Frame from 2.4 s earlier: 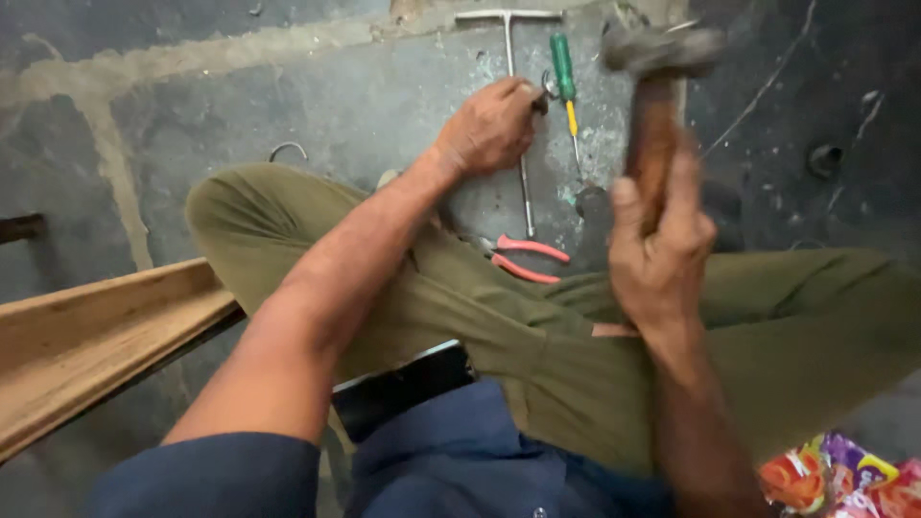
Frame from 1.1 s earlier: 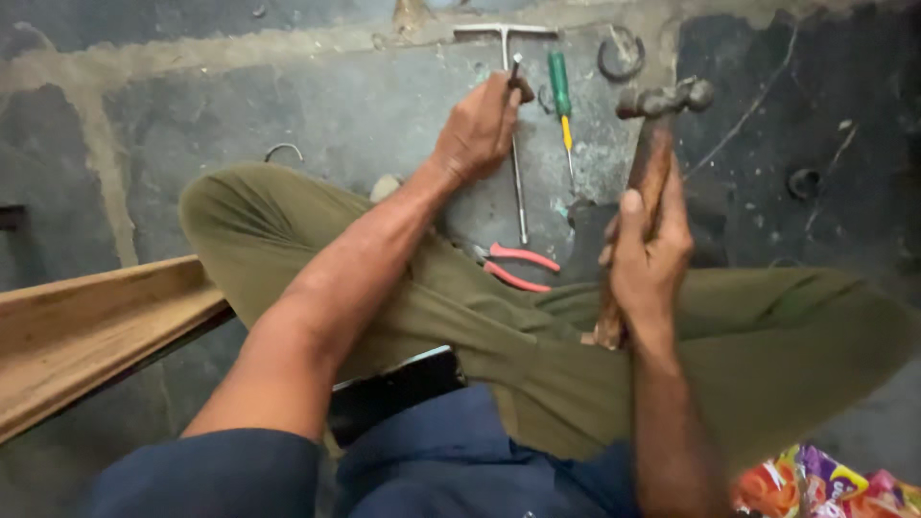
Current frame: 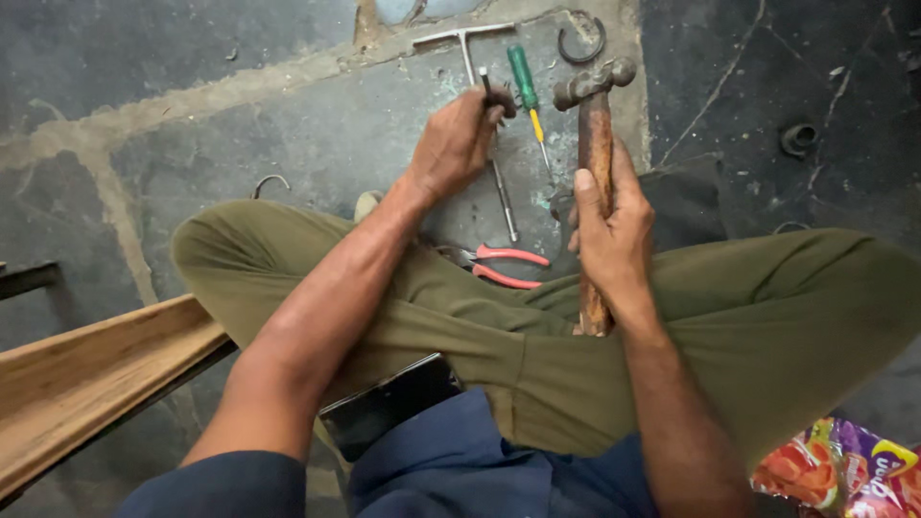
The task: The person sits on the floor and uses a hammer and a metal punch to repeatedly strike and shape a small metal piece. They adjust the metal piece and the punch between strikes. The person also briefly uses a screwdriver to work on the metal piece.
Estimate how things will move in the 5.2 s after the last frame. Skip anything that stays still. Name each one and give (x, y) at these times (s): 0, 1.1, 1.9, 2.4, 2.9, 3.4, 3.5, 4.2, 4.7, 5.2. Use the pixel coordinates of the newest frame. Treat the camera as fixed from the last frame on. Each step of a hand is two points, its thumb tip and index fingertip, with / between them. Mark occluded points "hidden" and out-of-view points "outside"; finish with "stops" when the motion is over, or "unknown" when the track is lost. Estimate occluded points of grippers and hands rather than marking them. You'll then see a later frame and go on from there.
ball-peen hammer with wooden handle: (594, 176) (602, 170) (762, 205) (618, 177) (614, 180) (608, 178) (609, 178) (594, 156) (781, 231) (638, 138)
thin metal punch: (486, 88) (511, 124) (523, 120) (475, 56) (484, 78) (506, 96) (504, 95) (520, 108) (529, 105) (497, 73)
left hand: (495, 112)/(500, 100) (515, 138)/(504, 127) (526, 136)/(517, 124) (499, 83)/(487, 77) (500, 102)/(484, 96) (517, 112)/(500, 106) (515, 114)/(499, 107) (523, 128)/(512, 115) (531, 124)/(521, 117) (514, 100)/(500, 94)
right hand: (578, 172)/(601, 127) (586, 177)/(616, 126) (578, 211)/(633, 133) (602, 186)/(629, 133) (599, 190)/(622, 139) (592, 191)/(618, 139) (593, 190)/(619, 139) (577, 195)/(620, 132) (616, 186)/(690, 92) (611, 171)/(666, 101)

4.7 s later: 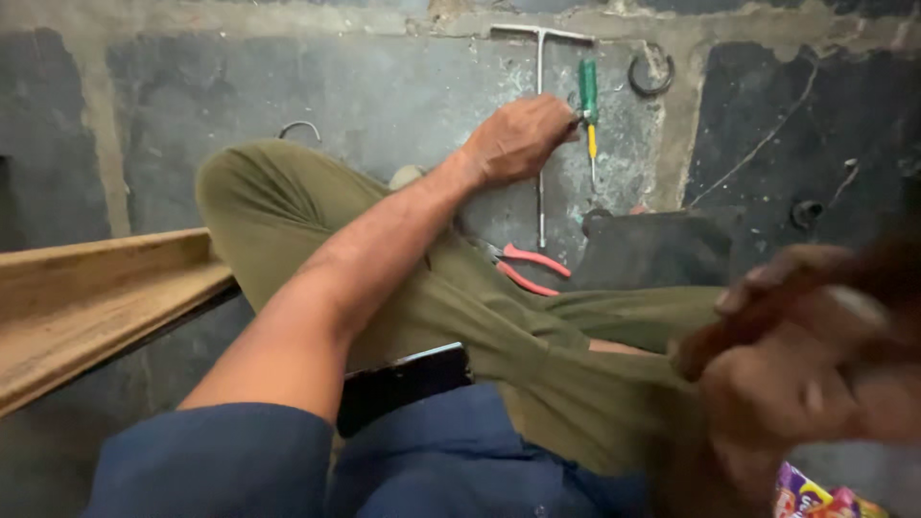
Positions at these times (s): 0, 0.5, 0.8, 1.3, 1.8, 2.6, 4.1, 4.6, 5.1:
ball-peen hammer with wooden handle: (835, 295) (698, 180) (662, 188) (610, 182) (633, 180) (604, 188) (639, 201) (643, 204) (593, 202)
thin metal punch: (574, 121) (551, 82) (552, 108) (561, 122) (569, 116) (554, 134) (542, 70) (555, 112) (557, 120)
left hand: (571, 139)/(563, 129) (560, 111)/(549, 102) (556, 126)/(543, 115) (563, 135)/(552, 123) (563, 134)/(558, 121) (559, 145)/(548, 135) (549, 106)/(542, 107) (556, 136)/(543, 125) (545, 148)/(546, 136)
right hand: (685, 221)/(779, 153) (667, 205)/(731, 153) (641, 212)/(691, 168) (602, 212)/(655, 143) (615, 208)/(668, 149) (596, 217)/(649, 155) (622, 215)/(665, 172) (627, 216)/(671, 174) (583, 236)/(633, 181)

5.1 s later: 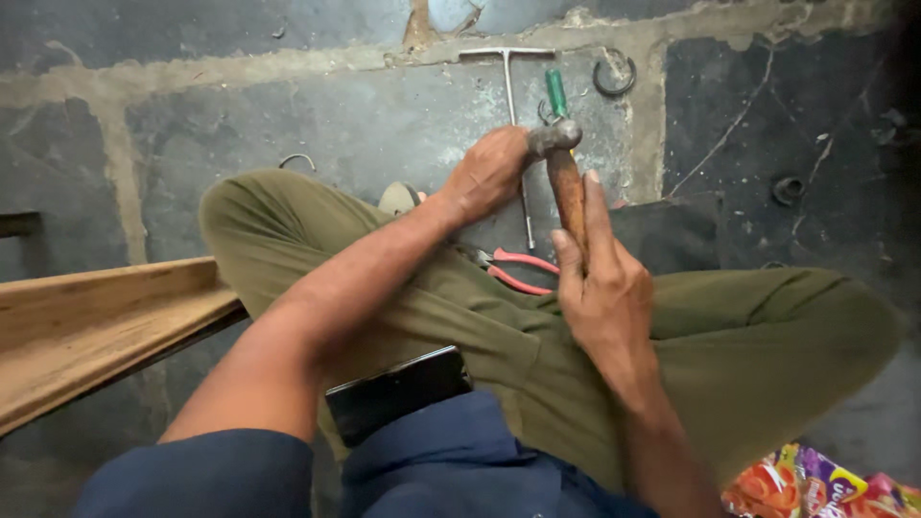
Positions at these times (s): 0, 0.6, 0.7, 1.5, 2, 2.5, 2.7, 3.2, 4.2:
ball-peen hammer with wooden handle: (570, 201) (599, 197) (624, 191) (623, 185) (626, 187) (618, 185) (615, 179) (680, 178) (617, 185)
thin metal punch: (536, 133) (541, 141) (536, 128) (510, 103) (511, 116) (519, 126) (520, 133) (539, 127) (523, 134)
left hand: (528, 160)/(528, 149) (537, 152)/(532, 142) (537, 143)/(529, 135) (522, 128)/(511, 121) (524, 137)/(516, 131) (529, 144)/(519, 137) (531, 147)/(521, 140) (543, 146)/(533, 137) (533, 150)/(525, 144)
right hand: (565, 235)/(604, 177) (585, 225)/(625, 167) (604, 225)/(650, 173) (610, 188)/(640, 147) (611, 192)/(644, 152) (603, 195)/(637, 152) (595, 202)/(642, 150) (629, 229)/(720, 152) (600, 209)/(647, 162)

